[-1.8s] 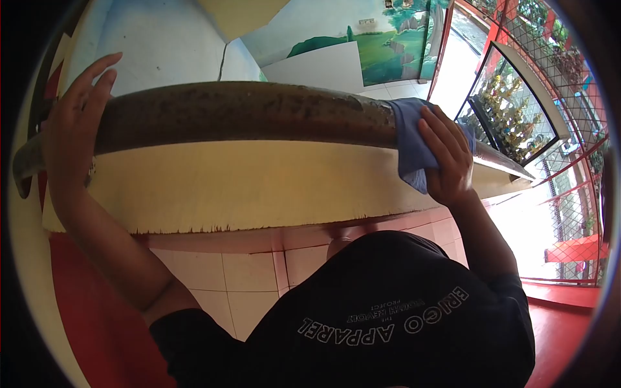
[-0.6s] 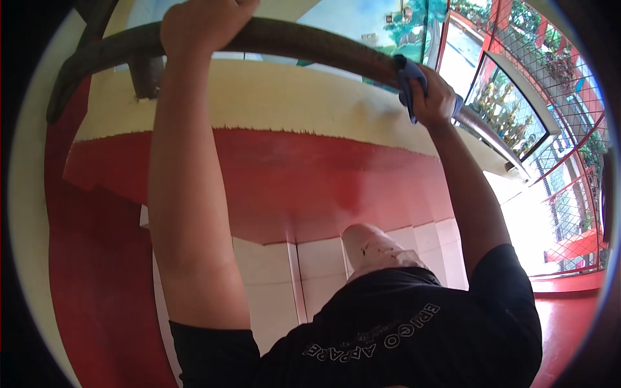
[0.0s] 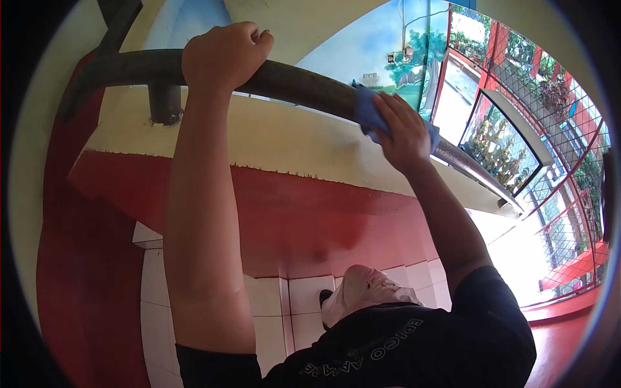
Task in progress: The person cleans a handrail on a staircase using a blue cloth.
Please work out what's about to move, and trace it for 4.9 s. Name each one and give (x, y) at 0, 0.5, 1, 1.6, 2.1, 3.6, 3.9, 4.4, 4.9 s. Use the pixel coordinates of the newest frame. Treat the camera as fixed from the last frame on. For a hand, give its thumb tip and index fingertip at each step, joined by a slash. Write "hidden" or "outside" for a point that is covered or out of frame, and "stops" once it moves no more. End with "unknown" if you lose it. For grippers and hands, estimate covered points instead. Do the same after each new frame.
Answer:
blue cleaning cloth: (378, 114) (401, 128) (340, 100) (400, 112) (393, 123) (496, 170) (512, 196) (479, 205) (469, 117)
left hand: (267, 38)/(250, 44) (257, 28)/(243, 38) (253, 26)/(237, 37) (258, 22)/(241, 34) (258, 24)/(241, 33) (487, 200)/(474, 180) (499, 202)/(496, 197) (529, 178)/(540, 174) (491, 35)/(504, 24)
right hand: (374, 126)/(378, 97) (390, 134)/(399, 109) (306, 112)/(299, 75) (403, 104)/(404, 96) (404, 141)/(388, 130) (521, 177)/(504, 157) (522, 212)/(515, 192) (489, 217)/(508, 188) (497, 166)/(493, 155)

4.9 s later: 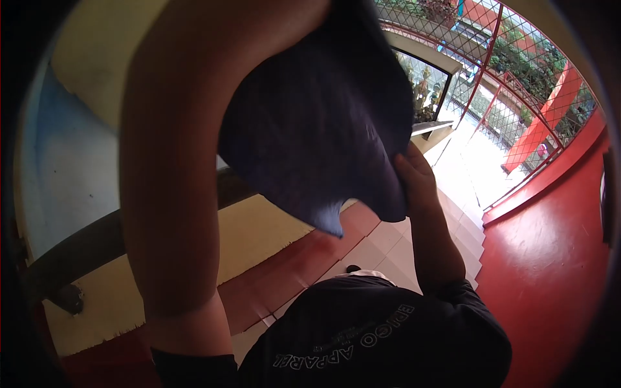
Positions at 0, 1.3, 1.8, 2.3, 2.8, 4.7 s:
blue cleaning cloth: (320, 126) (341, 163) (337, 162) (329, 153) (332, 136) hidden
left hand: outside (313, 125)/(304, 121) (299, 138)/(286, 137) (261, 220)/(236, 177) (239, 214)/(202, 174) unknown
right hand: (394, 154)/(384, 139) (376, 144)/(363, 145) (367, 147)/(373, 141) (304, 154)/(300, 141) (333, 160)/(329, 144) unknown

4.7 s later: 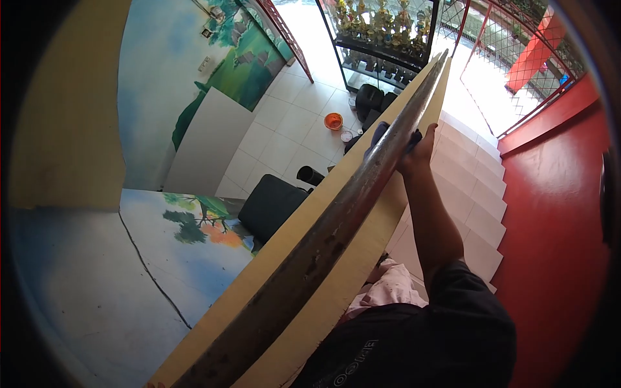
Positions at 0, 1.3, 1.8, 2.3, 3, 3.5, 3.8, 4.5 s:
blue cleaning cloth: hidden (376, 160) (337, 214) (235, 362) outside outside outside outside

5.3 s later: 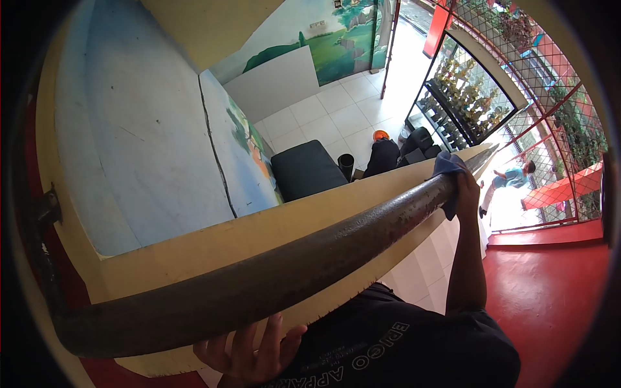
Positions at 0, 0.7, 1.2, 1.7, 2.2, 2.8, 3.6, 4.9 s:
blue cleaning cloth: (448, 175) (351, 216) (192, 314) (171, 328) (147, 375) (360, 361) hidden (80, 365)
left hand: (301, 331)/(267, 322) (308, 342)/(284, 336) outside outside/(93, 378) (91, 345)/(59, 307) (92, 348)/(55, 314) unknown
right hand: (461, 172)/(454, 163) (387, 264)/(379, 244) (226, 341)/(194, 329) (205, 338)/(168, 319) (173, 374)/(142, 359) (296, 347)/(304, 320) (63, 344)/(53, 326) unknown

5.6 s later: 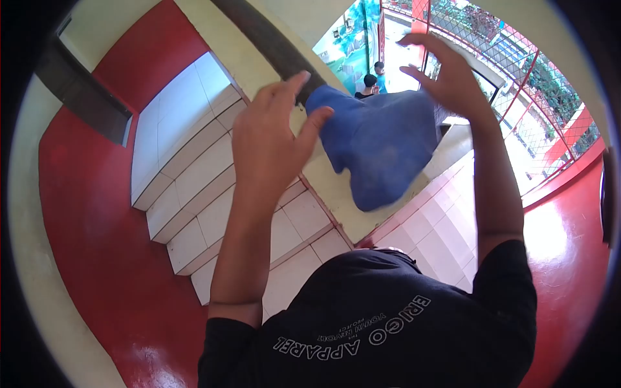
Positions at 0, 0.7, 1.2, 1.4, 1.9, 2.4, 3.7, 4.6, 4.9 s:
blue cleaning cloth: (380, 141) (373, 122) (405, 106) (434, 123) (388, 122) (379, 162) (339, 131) (315, 106) (308, 125)
left hand: (331, 115)/(307, 80) (389, 157)/(397, 140) (444, 121)/(447, 96) (450, 110)/(455, 95) (354, 177)/(380, 145) (337, 147)/(320, 128) (287, 132)/(279, 112) (299, 111)/(288, 105) (296, 80)/(292, 75)
right hand: (406, 73)/(405, 49) (404, 107)/(405, 90) (446, 127)/(448, 103) (448, 129)/(445, 103) (423, 158)/(419, 136) (430, 169)/(432, 147) (367, 99)/(392, 80) (322, 134)/(327, 96) (317, 124)/(344, 74)

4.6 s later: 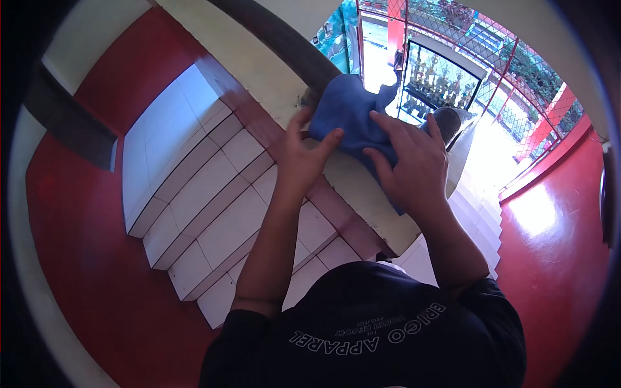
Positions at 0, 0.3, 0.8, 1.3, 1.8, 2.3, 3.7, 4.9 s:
blue cleaning cloth: (354, 121) (353, 143) (330, 119) (324, 115) (328, 109) (332, 105) (265, 39) (331, 66)
left hand: (338, 127)/(318, 119) (346, 94)/(333, 88) (318, 85)/(307, 65) (310, 84)/(306, 78) (302, 83)/(302, 78) outside outside outside
right hand: (370, 151)/(377, 112) (366, 141)/(393, 90) (344, 138)/(367, 93) (329, 121)/(368, 97) (344, 102)/(375, 87) (329, 89)/(364, 78) (256, 7)/(275, 13) (307, 49)/(322, 40)

